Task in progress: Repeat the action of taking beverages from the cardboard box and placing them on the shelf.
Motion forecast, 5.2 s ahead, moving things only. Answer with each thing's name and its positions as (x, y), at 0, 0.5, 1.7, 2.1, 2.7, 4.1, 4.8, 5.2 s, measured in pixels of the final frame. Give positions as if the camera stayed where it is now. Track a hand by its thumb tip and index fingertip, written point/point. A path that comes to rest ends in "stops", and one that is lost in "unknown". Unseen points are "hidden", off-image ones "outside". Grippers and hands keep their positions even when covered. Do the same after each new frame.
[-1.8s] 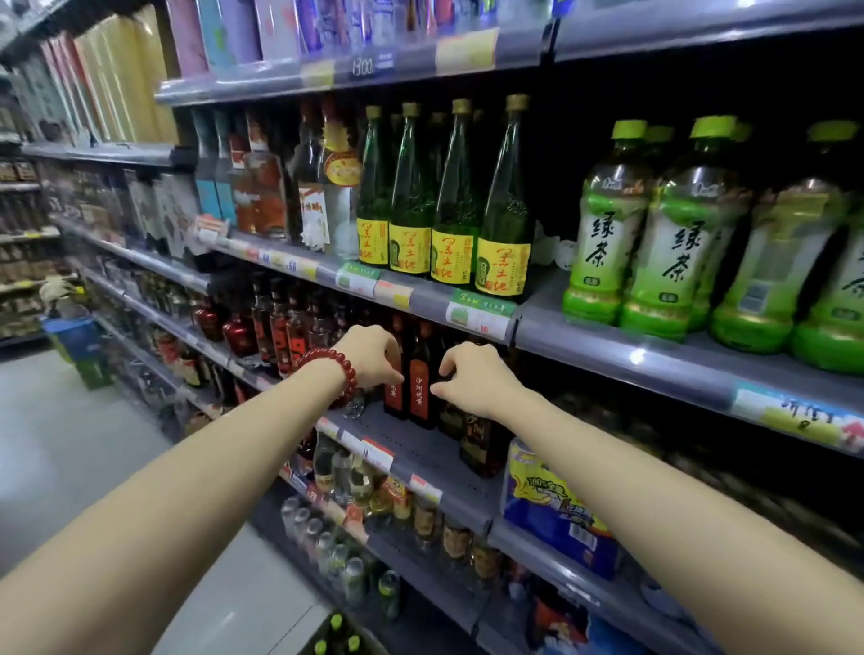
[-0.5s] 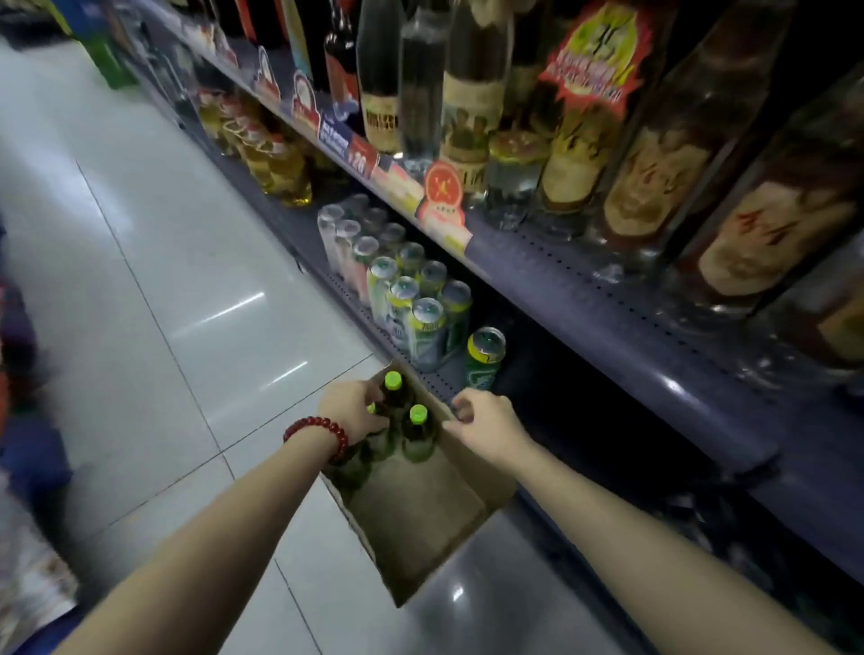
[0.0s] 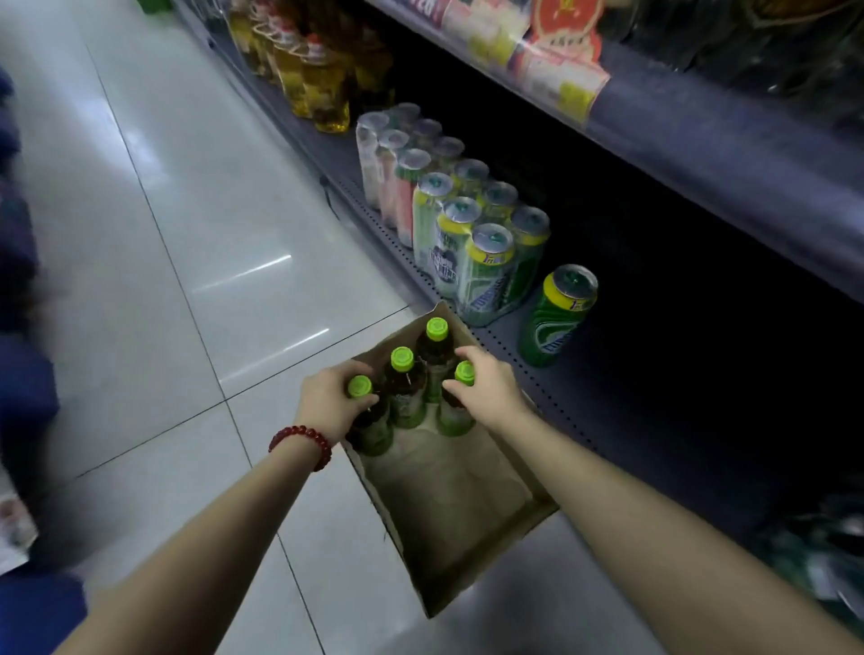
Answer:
green tea bottle: (458, 401) (447, 424) hidden hidden hidden hidden hidden hidden
right hand: (445, 380)/(457, 347) (447, 391)/(459, 375) unknown

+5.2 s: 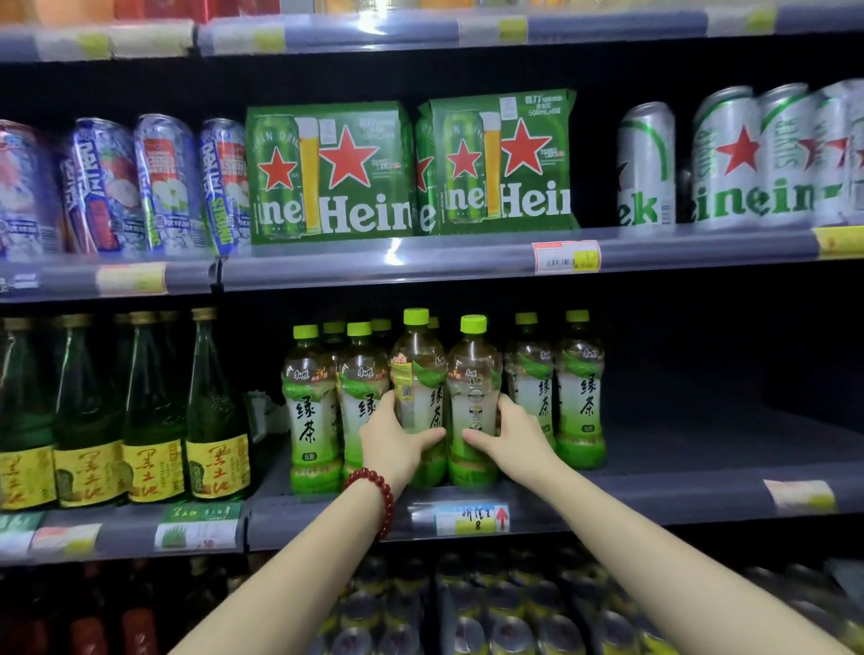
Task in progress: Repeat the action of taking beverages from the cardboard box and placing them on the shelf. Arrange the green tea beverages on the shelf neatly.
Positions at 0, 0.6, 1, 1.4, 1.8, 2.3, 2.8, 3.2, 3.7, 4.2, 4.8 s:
left hand: (453, 428)/(404, 392) (445, 429)/(400, 401) (445, 429)/(398, 402) (445, 454)/(392, 404) (433, 459)/(386, 411) (380, 489)/(375, 479) (199, 606)/(184, 601) outside outside outside outside
right hand: (460, 431)/(485, 404) (466, 425)/(496, 392) (466, 424)/(490, 392) (462, 428)/(482, 405) (461, 432)/(483, 430) (436, 500)/(443, 476) (249, 600)/(256, 574) outside outside outside outside

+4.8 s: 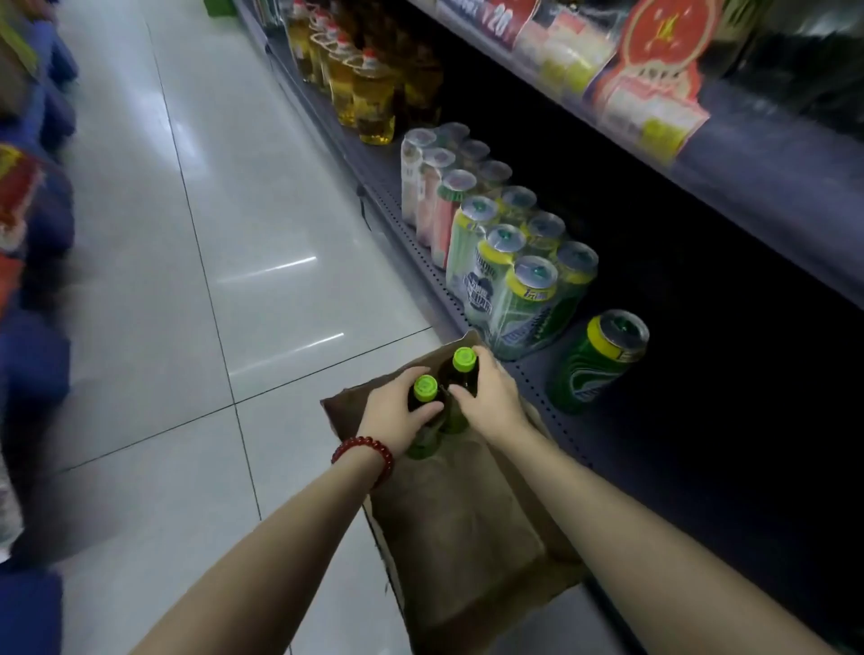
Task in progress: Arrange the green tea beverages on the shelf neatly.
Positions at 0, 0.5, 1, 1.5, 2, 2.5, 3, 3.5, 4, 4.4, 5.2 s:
green tea bottle: (424, 416) (411, 425) (414, 366) hidden hidden hidden hidden hidden hidden hidden hidden
green tea bottle: (459, 389) (454, 411) (543, 343) hidden hidden hidden hidden hidden hidden hidden hidden
left hand: (442, 404)/(431, 367) (423, 403)/(412, 381) (464, 254)/(443, 260) unknown
right hand: (452, 384)/(474, 350) (444, 395)/(457, 370) (512, 238)/(529, 257) unknown

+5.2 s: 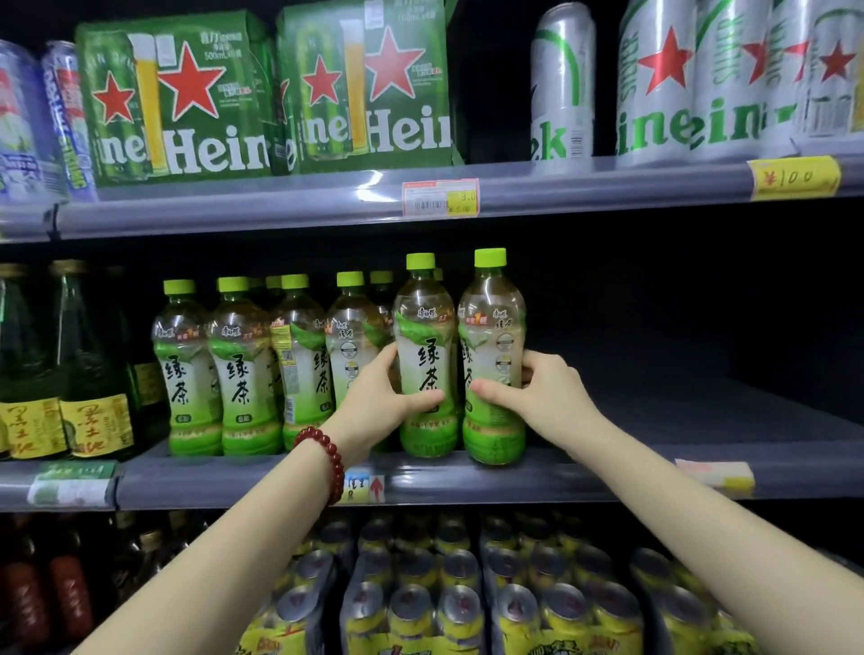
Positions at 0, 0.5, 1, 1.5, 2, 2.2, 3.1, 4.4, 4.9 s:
green tea bottle: (304, 362) (304, 362) (304, 362) (304, 362) (304, 362) (304, 362) (304, 362) (253, 360) (280, 356)
green tea bottle: (493, 358) (501, 355) (481, 353) (478, 359) (486, 359) (486, 359) (481, 359) (471, 361) (471, 361)
left hand: (444, 395)/(422, 346) (444, 391)/(423, 351) (445, 389)/(410, 348) (442, 387)/(402, 366) (458, 395)/(416, 370) (451, 406)/(412, 378) (442, 413)/(398, 379) (309, 399)/(276, 371) (319, 392)/(281, 364)
right hand: (469, 382)/(480, 365) (482, 372)/(491, 358) (459, 368)/(471, 359) (454, 382)/(494, 365) (466, 396)/(488, 371) (465, 392)/(485, 370) (471, 397)/(488, 373) (334, 398)/(367, 387) (335, 383)/(368, 389)

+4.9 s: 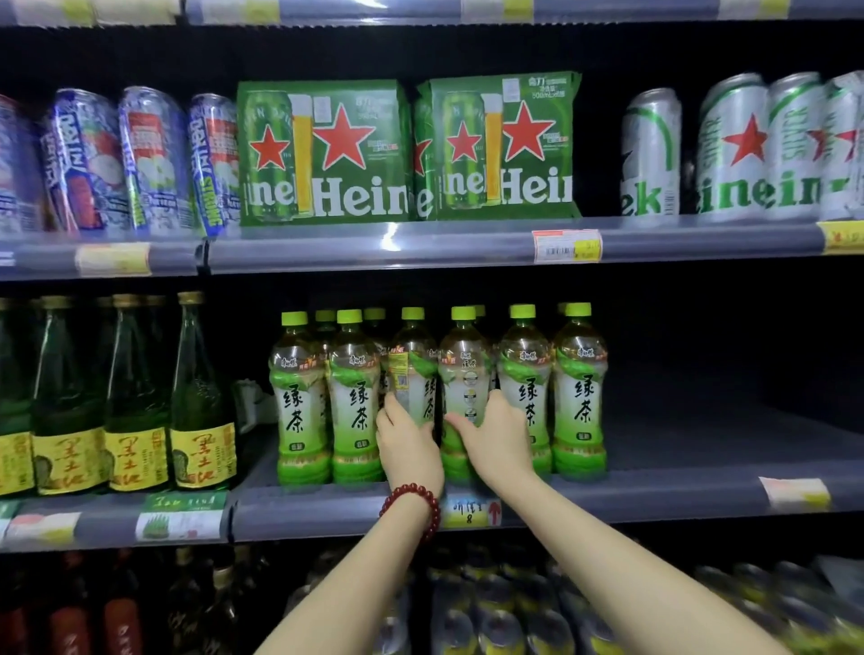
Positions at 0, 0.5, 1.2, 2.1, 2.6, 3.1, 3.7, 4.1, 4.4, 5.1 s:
left hand: (428, 419)/(385, 391) (424, 419)/(389, 403) (433, 427)/(388, 397) (426, 431)/(388, 413) (388, 461)/(378, 442) (327, 468)/(311, 454) (313, 423)/(285, 401) (314, 429)/(297, 409) (311, 431)/(293, 408) (310, 444)/(281, 417)
right hand: (449, 409)/(481, 415) (445, 414)/(478, 400) (457, 413)/(495, 386) (459, 414)/(488, 394) (470, 450)/(481, 437) (373, 474)/(391, 449) (353, 430)/(380, 407) (340, 421)/(372, 411) (341, 423)/(385, 399) (335, 424)/(380, 398)

